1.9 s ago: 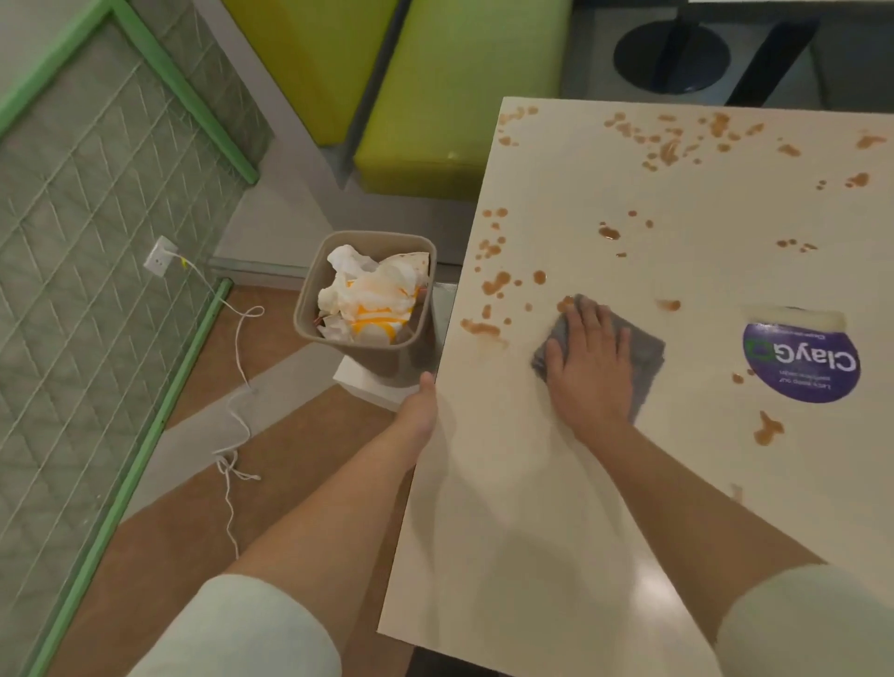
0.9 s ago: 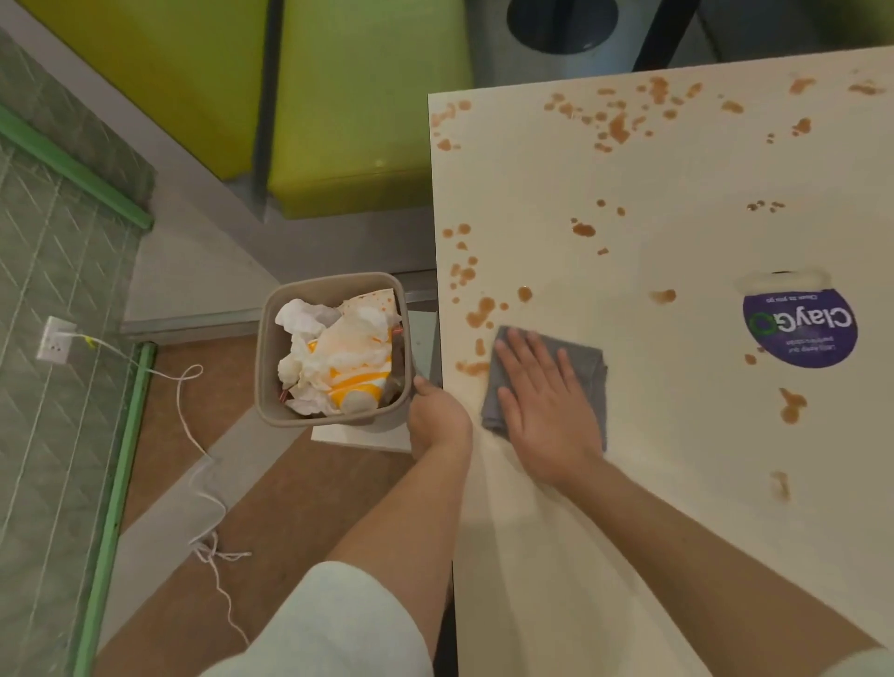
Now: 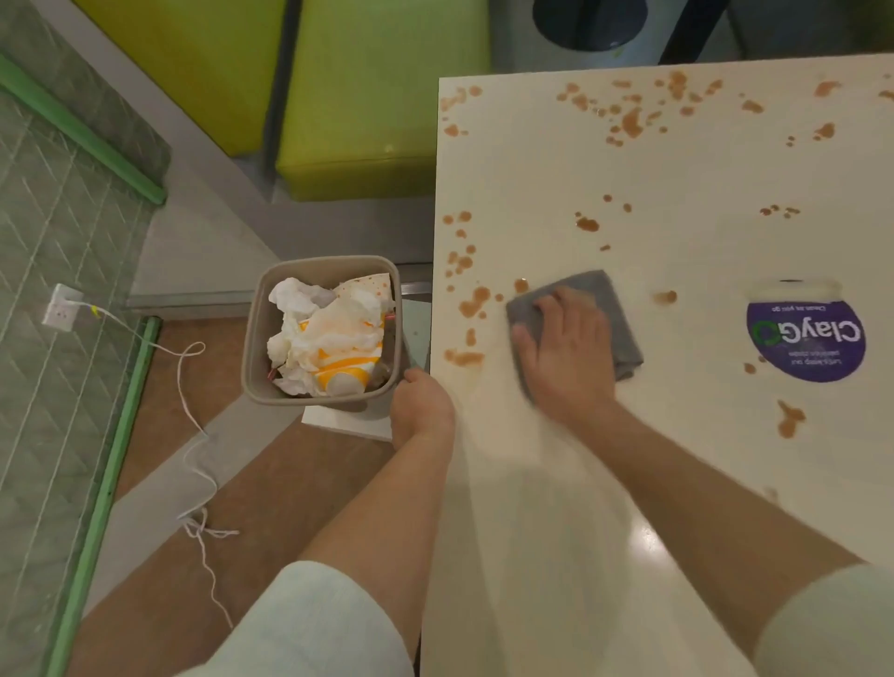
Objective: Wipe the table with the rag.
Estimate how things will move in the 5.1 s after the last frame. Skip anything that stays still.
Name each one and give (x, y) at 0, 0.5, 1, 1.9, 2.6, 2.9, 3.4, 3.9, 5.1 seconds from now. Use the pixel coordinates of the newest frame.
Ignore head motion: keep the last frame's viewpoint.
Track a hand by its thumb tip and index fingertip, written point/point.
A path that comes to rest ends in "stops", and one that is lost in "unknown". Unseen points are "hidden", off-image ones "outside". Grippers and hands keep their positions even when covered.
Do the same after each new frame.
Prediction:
folded gray rag: (574, 336) (543, 340) (512, 343) (530, 336) (515, 380) (537, 336) (528, 374) (527, 357) (548, 248)
left hand: (402, 393)/(403, 386) (408, 378)/(416, 386) (400, 385)/(408, 387) (397, 387)/(408, 389) (399, 382)/(413, 391) (402, 381)/(417, 390) (401, 382)/(414, 390) (403, 371)/(418, 382) (445, 185)/(441, 200)

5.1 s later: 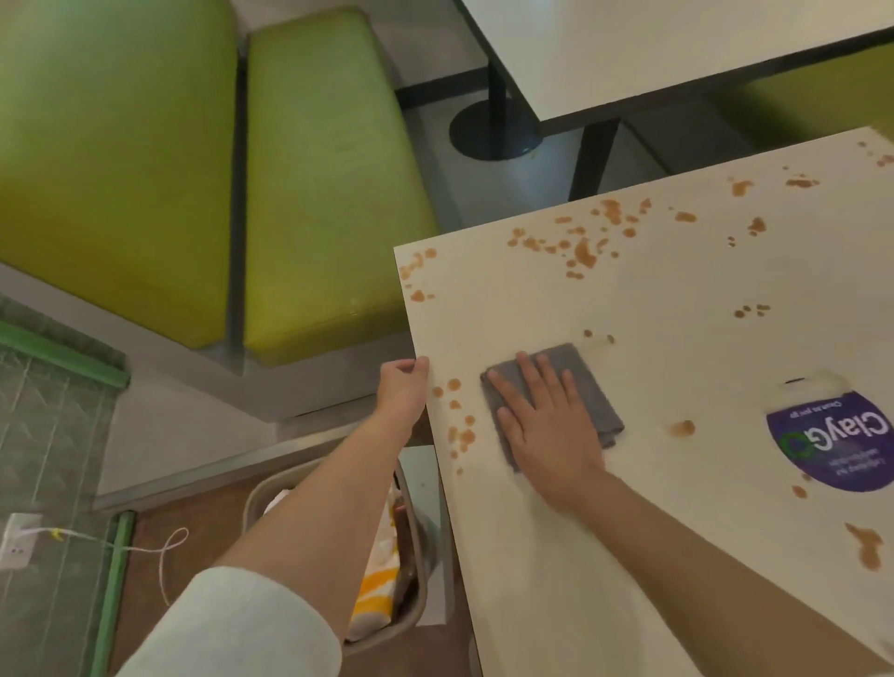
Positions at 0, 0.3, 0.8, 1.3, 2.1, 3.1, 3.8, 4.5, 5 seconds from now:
folded gray rag: (550, 405) (592, 356) (587, 355) (492, 386) (504, 420) (514, 360) (462, 300) (442, 277) (438, 276)
left hand: (427, 356)/(425, 365) (429, 358)/(433, 357) (427, 362)/(435, 365) (432, 358)/(433, 357) (431, 359)/(430, 357) (402, 333)/(421, 359) (406, 326)/(421, 353) stops
right hand: (508, 403)/(499, 364) (551, 349)/(544, 317) (541, 348)/(538, 314) (451, 392)/(444, 357) (464, 433)/(454, 394) (489, 349)/(477, 323) (433, 299)/(423, 273) (402, 277)/(396, 251) (405, 287)/(391, 263)

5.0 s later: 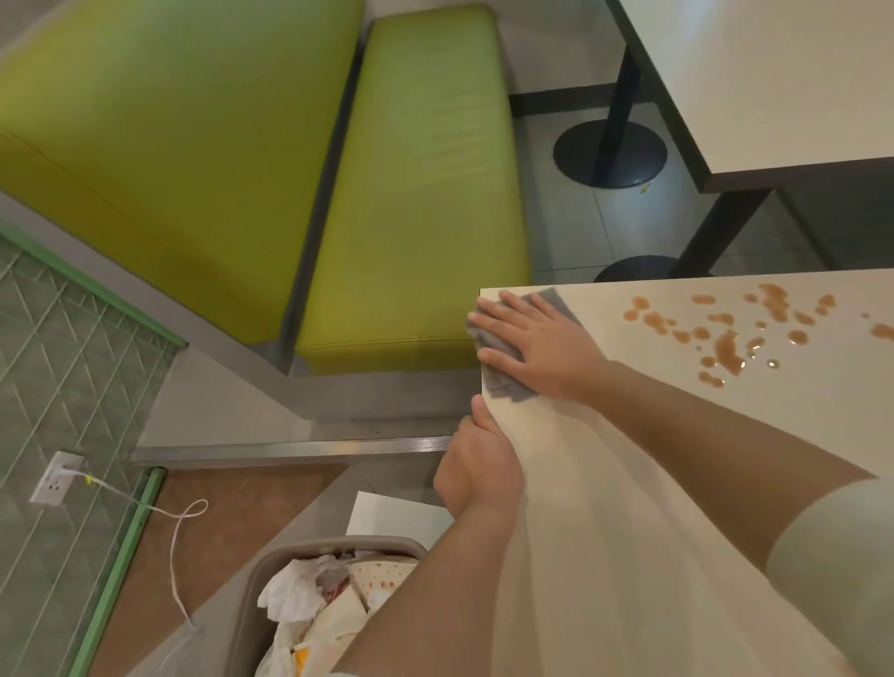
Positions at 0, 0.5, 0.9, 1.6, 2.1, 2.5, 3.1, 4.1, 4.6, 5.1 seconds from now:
folded gray rag: (527, 342) (570, 353) (553, 375) (613, 435) (704, 447) (779, 443) (732, 362) (741, 346) (709, 321) (685, 359)
left hand: (474, 397)/(481, 424) (472, 398)/(481, 428) (471, 396)/(480, 421) (473, 398)/(480, 424) (510, 410)/(467, 404) (613, 437)/(475, 411) (604, 433)/(471, 411) (609, 426)/(541, 353) (596, 417)/(592, 360) (599, 419)/(595, 359)
right hand: (484, 349)/(473, 311) (535, 341)/(524, 308) (540, 383)/(502, 347) (583, 424)/(561, 380) (672, 424)/(649, 382) (742, 429)/(706, 379) (695, 347)/(680, 309) (701, 336)/(682, 312) (674, 305)/(659, 281) (646, 354)/(620, 321)

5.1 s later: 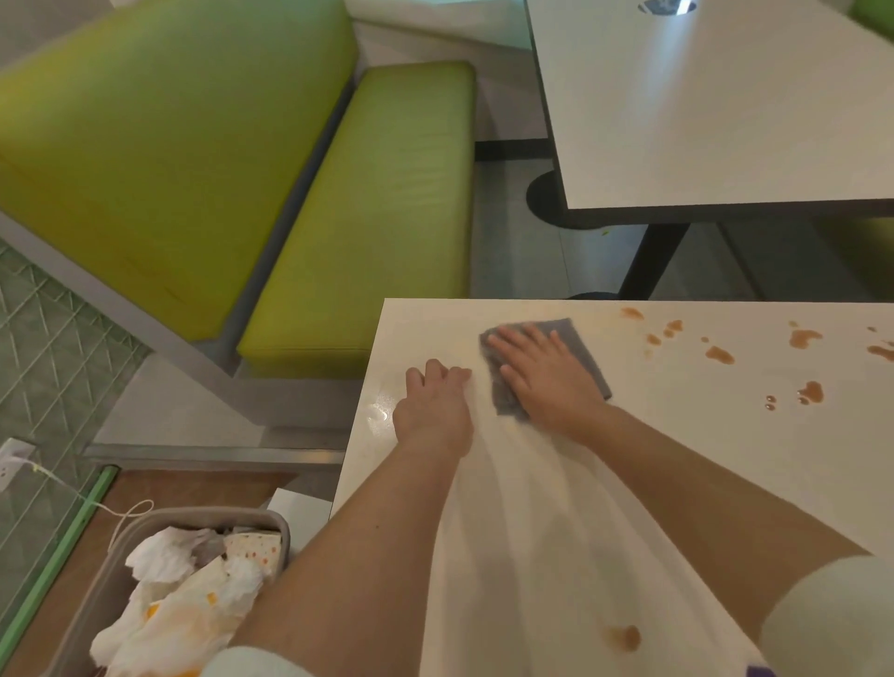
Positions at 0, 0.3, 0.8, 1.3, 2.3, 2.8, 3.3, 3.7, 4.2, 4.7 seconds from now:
folded gray rag: (543, 367) (580, 351) (487, 404) (450, 411) (694, 417) (747, 390) (705, 369) (676, 350) (703, 330) (758, 374)
left hand: (459, 414)/(464, 362) (456, 414)/(462, 362) (360, 398)/(371, 370) (332, 443)/(356, 427) (576, 410)/(561, 439) (635, 402)/(613, 363) stops
right hand: (508, 360)/(494, 331) (548, 337)/(540, 308) (451, 398)/(437, 367) (414, 408)/(399, 379) (658, 400)/(643, 362) (711, 370)/(707, 333) (668, 360)/(645, 330) (639, 345)/(619, 312) (668, 321)/(645, 297) (719, 362)/(697, 326)

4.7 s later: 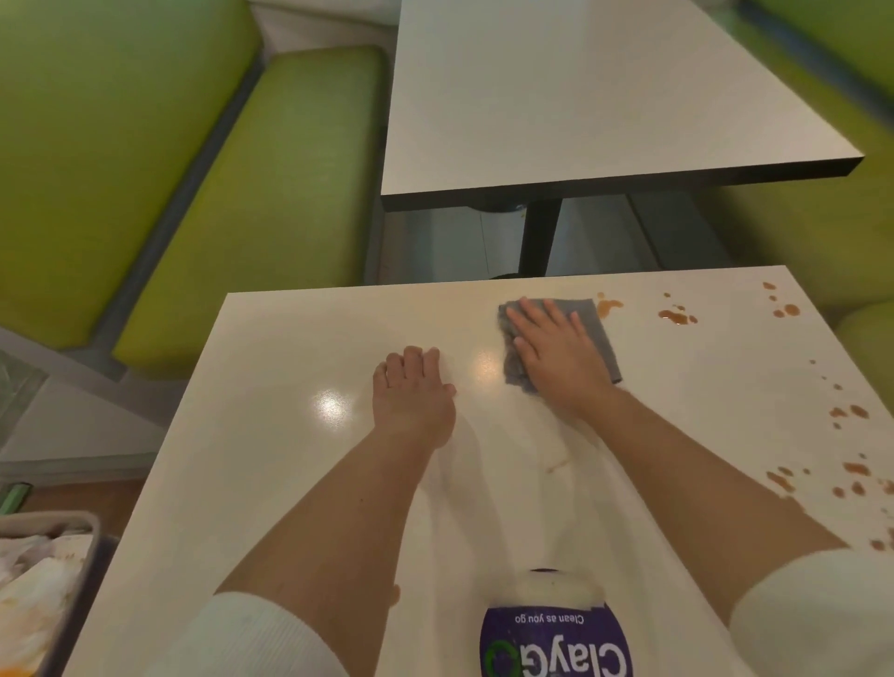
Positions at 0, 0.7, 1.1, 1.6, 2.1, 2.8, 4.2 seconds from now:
folded gray rag: (559, 343) (618, 386) (624, 436) (592, 454) (533, 486) (470, 505) outside
left hand: (442, 376)/(427, 340) (438, 368)/(432, 348) (481, 419)/(483, 402) (474, 492)/(466, 445) (455, 487)/(460, 453) (293, 599)/(317, 579) outside/(422, 633)
right hand: (524, 334)/(510, 302) (580, 371)/(577, 334) (572, 426)/(573, 380) (543, 443)/(533, 396) (491, 485)/(475, 436) (429, 498)/(417, 451) outside/(640, 650)

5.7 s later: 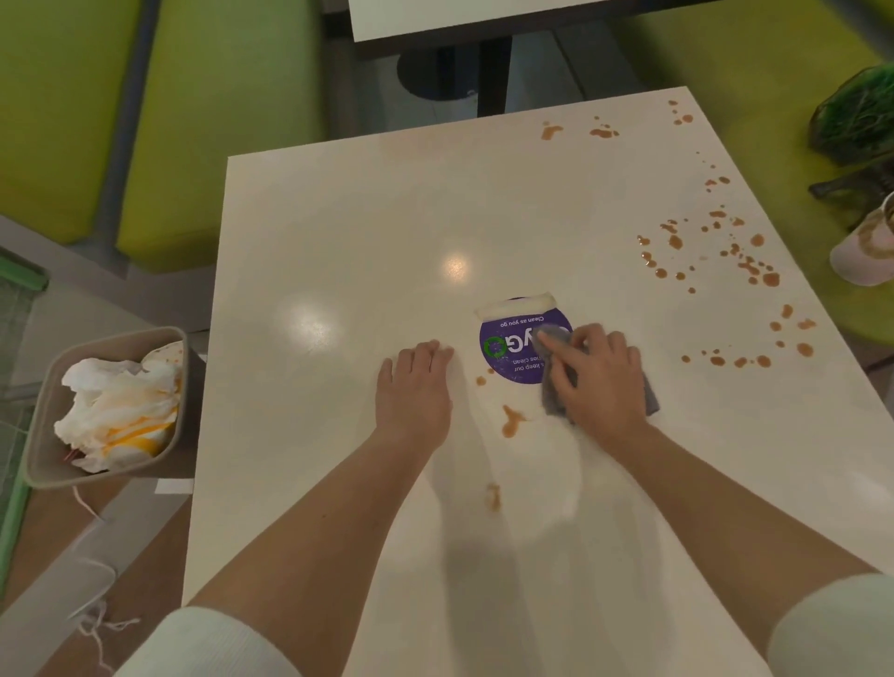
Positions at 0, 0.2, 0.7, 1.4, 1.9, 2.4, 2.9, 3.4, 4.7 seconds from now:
folded gray rag: (595, 373) (561, 374) (561, 378) (535, 370) (536, 367) (564, 381) (568, 383) (555, 437) (706, 419)
left hand: (439, 387)/(442, 337) (440, 389)/(442, 337) (439, 389)/(442, 337) (445, 389)/(443, 338) (445, 387)/(443, 334) (446, 388)/(442, 336) (445, 389)/(442, 339) (444, 391)/(441, 342) (585, 358)/(582, 319)
right hand: (560, 358)/(548, 337) (527, 360)/(514, 341) (527, 374)/(509, 343) (504, 370)/(494, 335) (506, 369)/(492, 336) (534, 389)/(520, 352) (538, 376)/(529, 338) (519, 426)/(521, 380) (671, 412)/(659, 370)

